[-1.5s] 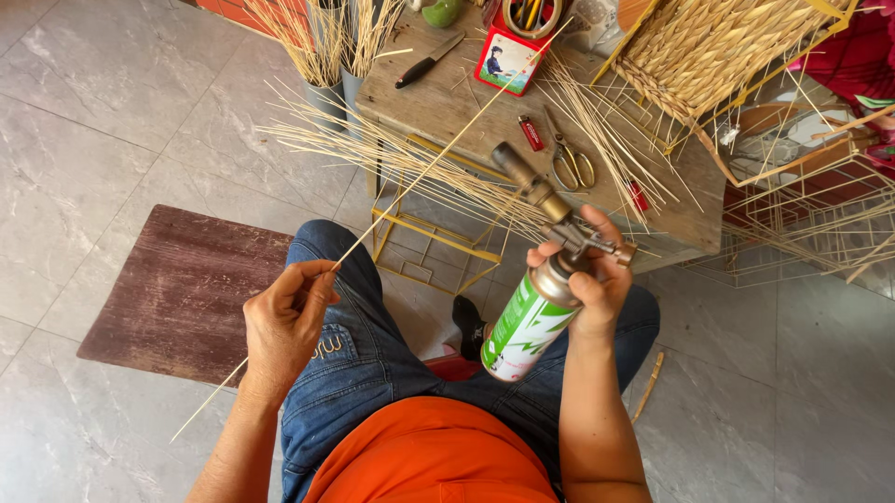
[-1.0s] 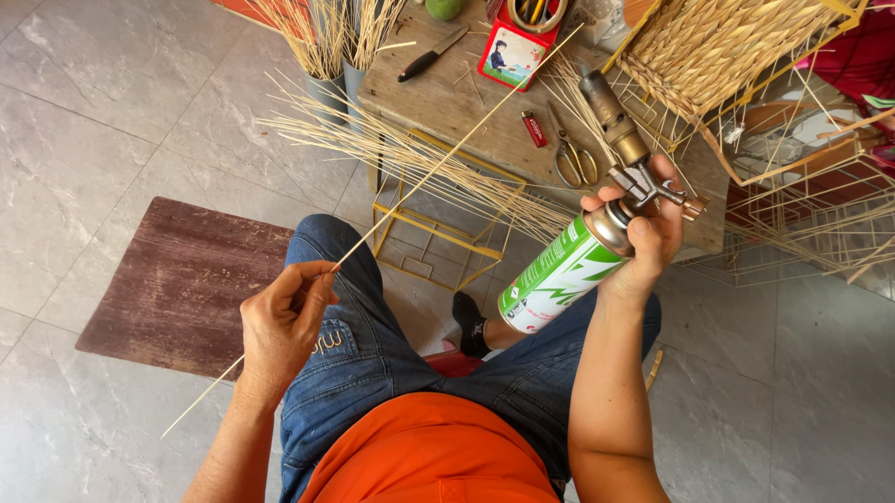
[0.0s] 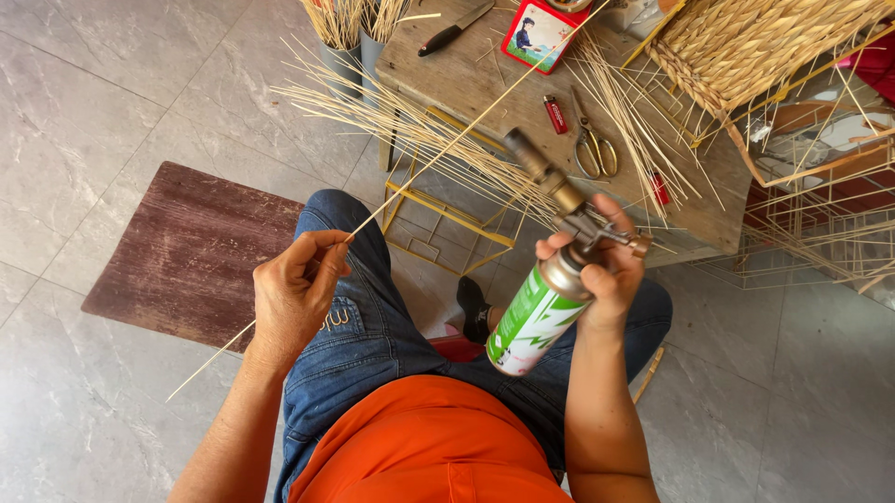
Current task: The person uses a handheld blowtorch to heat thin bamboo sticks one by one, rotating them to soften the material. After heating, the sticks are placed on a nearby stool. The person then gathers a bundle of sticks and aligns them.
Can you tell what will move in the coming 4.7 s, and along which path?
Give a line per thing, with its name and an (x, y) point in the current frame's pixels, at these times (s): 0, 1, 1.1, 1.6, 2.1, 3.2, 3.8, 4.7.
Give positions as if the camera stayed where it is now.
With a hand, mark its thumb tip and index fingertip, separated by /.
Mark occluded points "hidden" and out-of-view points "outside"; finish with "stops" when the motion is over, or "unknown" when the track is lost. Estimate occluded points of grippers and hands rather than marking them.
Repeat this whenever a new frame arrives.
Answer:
blowtorch with green and white gas canister: (562, 275) (505, 289) (495, 289) (514, 270) (547, 282) (520, 297) (564, 252) (545, 256)
single thin bamboo stick: (392, 200) (431, 224) (441, 229) (482, 232) (379, 218) (383, 209) (393, 209) (296, 158)
left hand: (342, 246)/(344, 238) (406, 251)/(410, 240) (421, 256)/(423, 246) (427, 283)/(430, 267) (357, 243)/(360, 235) (367, 234)/(370, 226) (365, 243)/(367, 235) (310, 172)/(299, 162)
right hand: (586, 268)/(597, 196) (524, 271)/(529, 188) (510, 274)/(517, 190) (532, 252)/(523, 198) (571, 267)/(557, 201) (538, 287)/(527, 222) (595, 239)/(594, 178) (581, 251)/(556, 211)

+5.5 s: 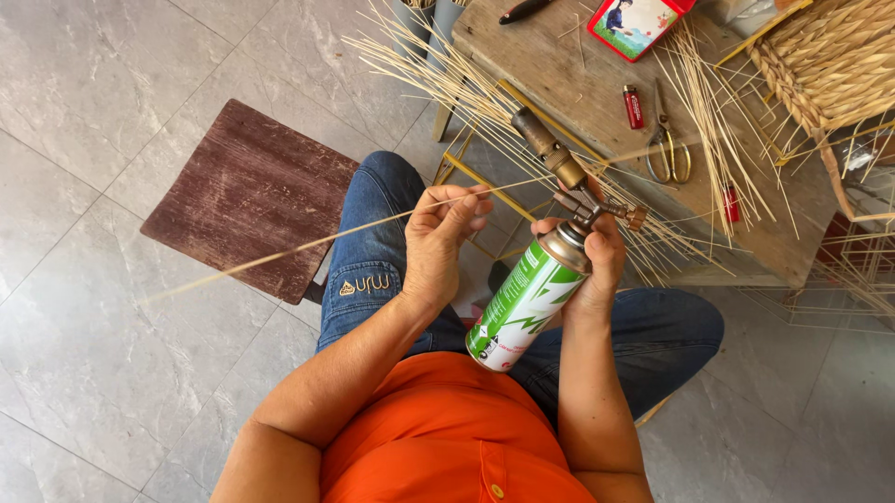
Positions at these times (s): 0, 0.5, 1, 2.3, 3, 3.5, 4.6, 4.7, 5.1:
blowtorch with green and white gas canister: (562, 249) (576, 242) (586, 224) (642, 234) (663, 237) (597, 249) (626, 244) (616, 238) (575, 217)
single thin bamboo stick: (387, 221) (490, 218) (478, 198) (486, 161) (483, 170) (488, 144) (552, 135) stops
left hand: (470, 201)/(468, 198) (499, 256)/(502, 236) (448, 213)/(453, 207) (412, 193)/(417, 183) (407, 196)/(413, 186) (422, 166)/(426, 155) (574, 231)/(571, 183) (589, 278)/(586, 198) (569, 267)/(561, 182)
right hand: (594, 237)/(577, 189) (605, 226)/(594, 179) (614, 212)/(607, 163) (681, 227)/(674, 180) (703, 235)/(700, 187) (622, 238)/(616, 193) (653, 239)/(666, 197) (640, 232)/(656, 191) (658, 233)/(662, 185)

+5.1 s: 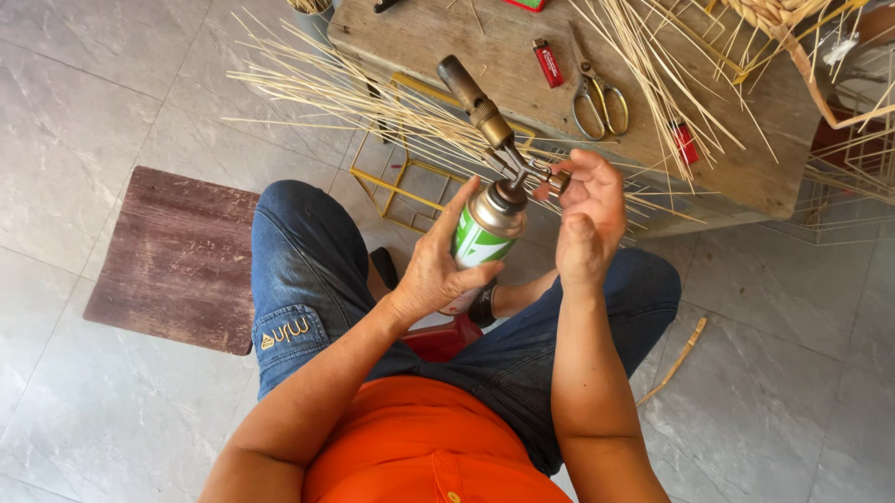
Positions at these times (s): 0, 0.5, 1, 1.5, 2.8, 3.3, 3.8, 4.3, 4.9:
blowtorch with green and white gas canister: (494, 212) (488, 213) (488, 215) (486, 214) (484, 210) (494, 216) (491, 215) (489, 215) (422, 280)
left hand: (500, 270)/(469, 177) (492, 270)/(462, 180) (491, 268)/(461, 181) (489, 269)/(459, 179) (491, 266)/(459, 175) (495, 268)/(470, 181) (499, 271)/(462, 178) (500, 278)/(464, 182) (403, 329)/(462, 250)
right hand: (573, 217)/(577, 152) (532, 194)/(550, 168) (531, 200)/(554, 170) (531, 206)/(559, 173) (533, 215)/(554, 161) (521, 197)/(523, 187) (525, 214)/(512, 178) (494, 227)/(494, 179) (406, 325)/(413, 238)

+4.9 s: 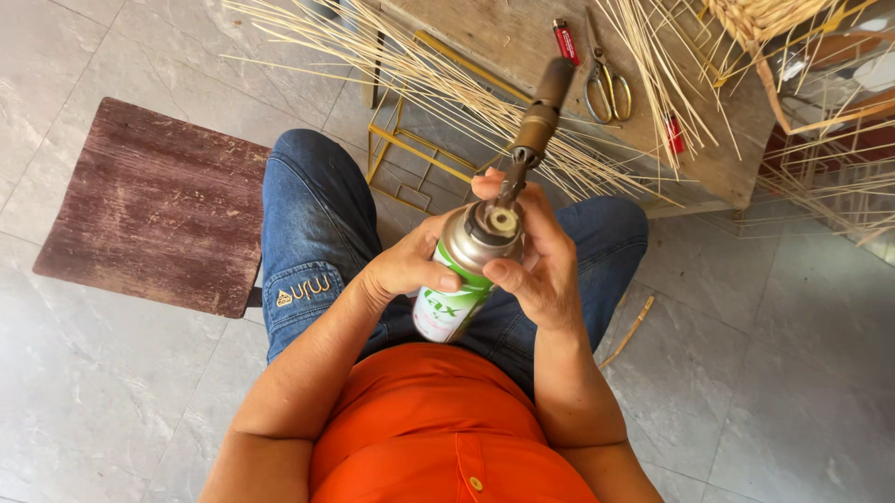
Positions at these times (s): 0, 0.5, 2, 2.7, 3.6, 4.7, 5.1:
blowtorch with green and white gas canister: (482, 238) (445, 247) (436, 239) (437, 238) (435, 222) (430, 222) (440, 232)
left hand: (456, 285)/(501, 221) (392, 265)/(485, 223) (366, 258)/(485, 213) (369, 257)/(488, 219) (366, 226)/(483, 218) (362, 219)/(486, 225) (371, 249)/(486, 216)
right hand: (490, 270)/(487, 194) (414, 292)/(459, 197) (471, 287)/(528, 203) (476, 277)/(530, 201) (473, 276)/(518, 199) (463, 280)/(508, 195) (482, 269)/(524, 189)

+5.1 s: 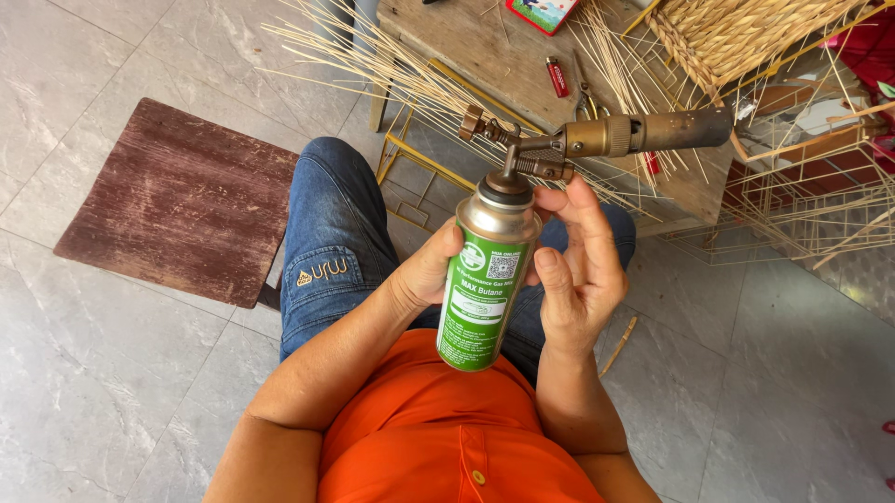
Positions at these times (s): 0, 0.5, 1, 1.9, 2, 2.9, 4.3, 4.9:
blowtorch with green and white gas canister: (498, 224) (500, 219) (509, 223) (524, 199) (529, 189) (655, 69) outside outside
left hand: (444, 234)/(533, 213) (449, 232)/(533, 212) (502, 255)/(521, 200) (533, 243)/(504, 173) (539, 235)/(508, 164) (538, 122)/(540, 77) (512, 92)/(516, 83) (507, 99)/(510, 94)
right hand: (544, 252)/(580, 186) (544, 246)/(580, 182) (578, 234)/(617, 181) (543, 206)/(571, 186) (546, 198)/(577, 176) (622, 96)/(671, 50) outside outside

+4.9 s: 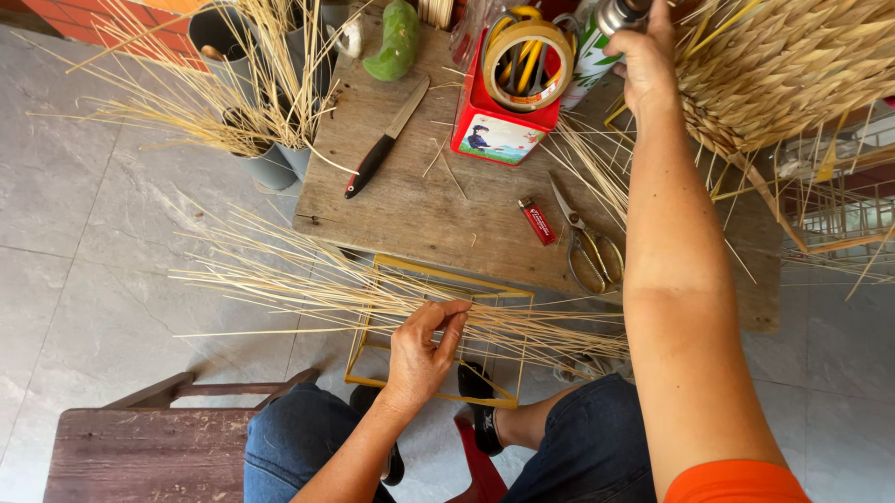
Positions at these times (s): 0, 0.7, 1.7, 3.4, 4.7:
blowtorch with green and white gas canister: (611, 21) (603, 40) hidden hidden hidden
bundle of thin bamboo sticks: (418, 303) (418, 303) (449, 307) (498, 235) (499, 173)
left hand: (462, 317)/(465, 305) (464, 329)/(467, 317) (453, 357)/(450, 326) (518, 166)/(516, 176) unknown
right hand: (601, 50)/outside (615, 96)/(648, 40) (480, 321)/(483, 308) (506, 302)/(535, 222) (467, 171)/(470, 140)

